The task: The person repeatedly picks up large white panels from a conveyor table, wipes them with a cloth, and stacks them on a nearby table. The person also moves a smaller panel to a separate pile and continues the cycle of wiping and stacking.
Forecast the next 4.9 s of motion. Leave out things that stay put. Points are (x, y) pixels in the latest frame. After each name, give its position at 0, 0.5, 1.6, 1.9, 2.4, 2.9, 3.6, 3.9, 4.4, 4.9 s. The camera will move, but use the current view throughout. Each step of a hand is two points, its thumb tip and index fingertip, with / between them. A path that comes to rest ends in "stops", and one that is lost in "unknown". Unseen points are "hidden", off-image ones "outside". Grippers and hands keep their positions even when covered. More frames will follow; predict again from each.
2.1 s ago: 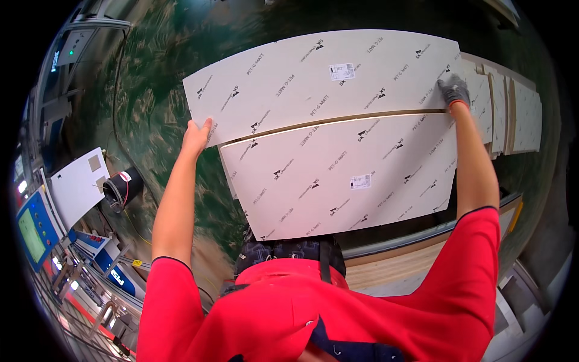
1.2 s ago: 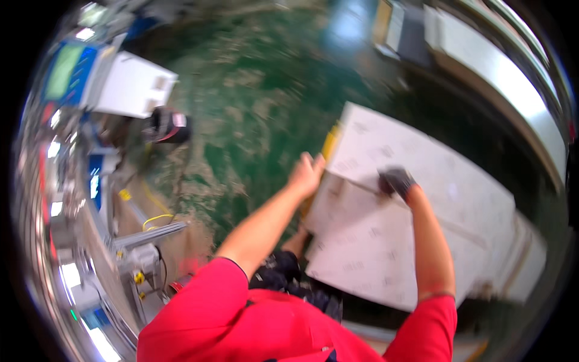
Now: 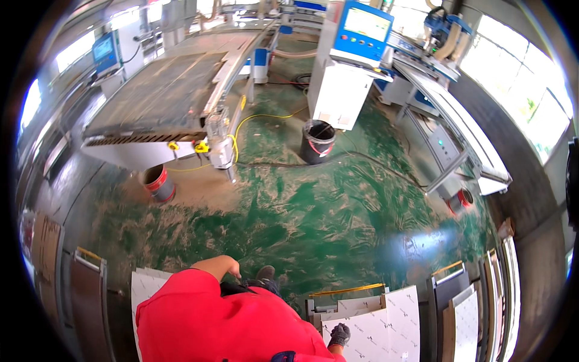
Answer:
long notched white panel offcut: (234, 57) (234, 57) (240, 46) (236, 47) (235, 46) (241, 36) (243, 35) (245, 33) stops
left hand: (243, 280)/(234, 275) (235, 209)/(230, 216) (227, 91)/(211, 90) (229, 82)/(213, 81) (227, 82)/(219, 85) (226, 74)/(217, 78) (232, 67)/(221, 71) (231, 65)/(220, 68) (229, 59)/(218, 59) (239, 61)/(231, 56)
right hand: (340, 323)/(339, 323) (322, 275)/(323, 276) (314, 156)/(313, 159) (294, 134)/(294, 137) (273, 107)/(272, 109) (242, 60)/(240, 63) (237, 56)/(236, 58) (237, 53)/(236, 56) (238, 46)/(235, 49) (248, 45)/(242, 47)

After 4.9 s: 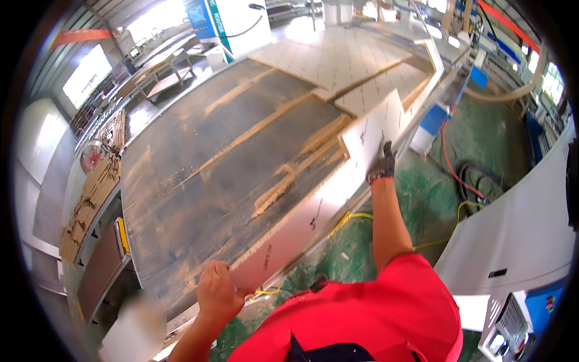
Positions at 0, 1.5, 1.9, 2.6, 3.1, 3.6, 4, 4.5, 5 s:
long notched white panel offcut: (359, 164) outside outside outside (106, 360) (90, 305) (86, 261) (86, 204) (95, 155)
left hand: (248, 289)/(227, 270) outside outside unknown
right hand: (390, 140)/(374, 134) (341, 246)/(327, 221) (190, 336)/(180, 317) (106, 337)/(105, 331) (91, 328)/(89, 326) (83, 274)/(82, 275) (85, 233)/(83, 235) (87, 180)/(87, 181) (98, 137)/(98, 139)

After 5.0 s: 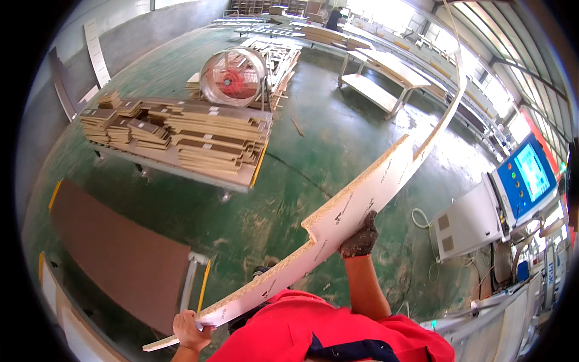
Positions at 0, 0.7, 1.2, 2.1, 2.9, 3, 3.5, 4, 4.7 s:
long notched white panel offcut: (322, 244) (348, 113) (344, 81) (320, 54) (295, 44) (292, 45) (287, 56) stops
left hand: (211, 324)/(194, 317) (286, 145)/(279, 134) (312, 102)/(305, 94) (314, 63)/(306, 59) (294, 45)/(287, 43) (292, 45)/(285, 44) (287, 52)/(280, 54) (281, 58)/(278, 59) (298, 73)/(298, 76)
right hand: (375, 210)/(361, 197) (372, 89)/(364, 87) (359, 62)/(353, 61) (328, 43)/(324, 44) (300, 38)/(298, 40) (298, 40)/(295, 42) (290, 55)/(289, 59) (291, 57)/(292, 58) (296, 56)/(297, 58)

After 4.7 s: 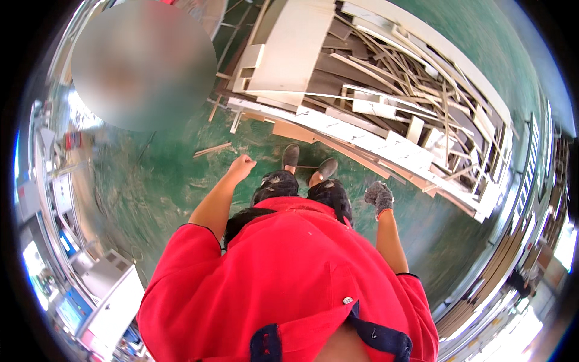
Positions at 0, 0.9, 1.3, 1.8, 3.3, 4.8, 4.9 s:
left hand: (255, 163)/(250, 164) (200, 252)/(203, 253) (106, 323)/(103, 324) (67, 314)/(65, 318) unknown
right hand: (376, 183)/(373, 186) (284, 159)/(284, 161) (207, 154)/(210, 159) (174, 144)/(178, 145) (65, 105)/(65, 106) (59, 91)/(60, 90) (61, 91)/(61, 90)

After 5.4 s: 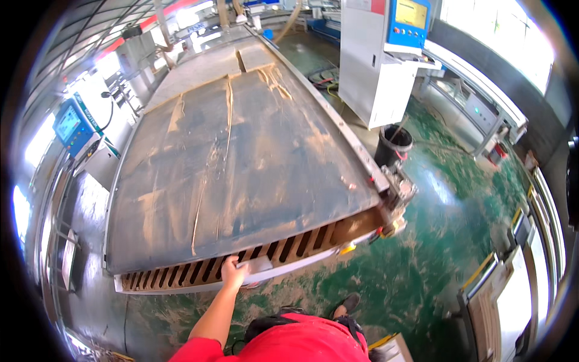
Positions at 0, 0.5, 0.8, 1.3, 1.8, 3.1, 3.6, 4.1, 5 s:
metal hand scraper: (255, 265) (306, 199) (346, 165) (340, 208) (308, 201) (364, 148) (350, 119) (324, 98) (283, 95)
left hand: (246, 266)/(236, 259) (291, 210)/(287, 207) (334, 171)/(334, 167) (328, 220)/(328, 215) (299, 215)/(295, 211) (294, 261)/(288, 262) (283, 300)/(280, 308) (306, 326)/(308, 330) (335, 336)/(335, 339)
right hand: (365, 351)/(368, 353) (418, 295)/(418, 297) (402, 316)/(401, 318) (411, 301)/(408, 303) (407, 262)/(408, 263) (372, 141)/(367, 141) (353, 114)/(352, 116) (326, 94)/(327, 95) (288, 97)/(282, 98)

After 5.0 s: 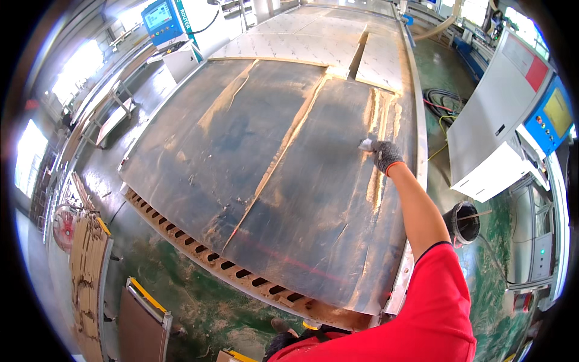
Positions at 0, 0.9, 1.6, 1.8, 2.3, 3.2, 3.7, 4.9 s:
metal hand scraper: (367, 146) (306, 313) (371, 275) (392, 229) (409, 144) (348, 173) (396, 178) (340, 174)
left hand: outside outside (219, 361)/(220, 361) (222, 359)/(223, 359) outside (235, 358)/(238, 357) (230, 351)/(233, 352) outside
right hand: (371, 153)/(365, 148) (314, 326)/(318, 320) (375, 279)/(379, 278) (394, 235)/(401, 231) (416, 150)/(415, 148) (352, 174)/(349, 174) (403, 183)/(405, 184) (344, 179)/(347, 179)

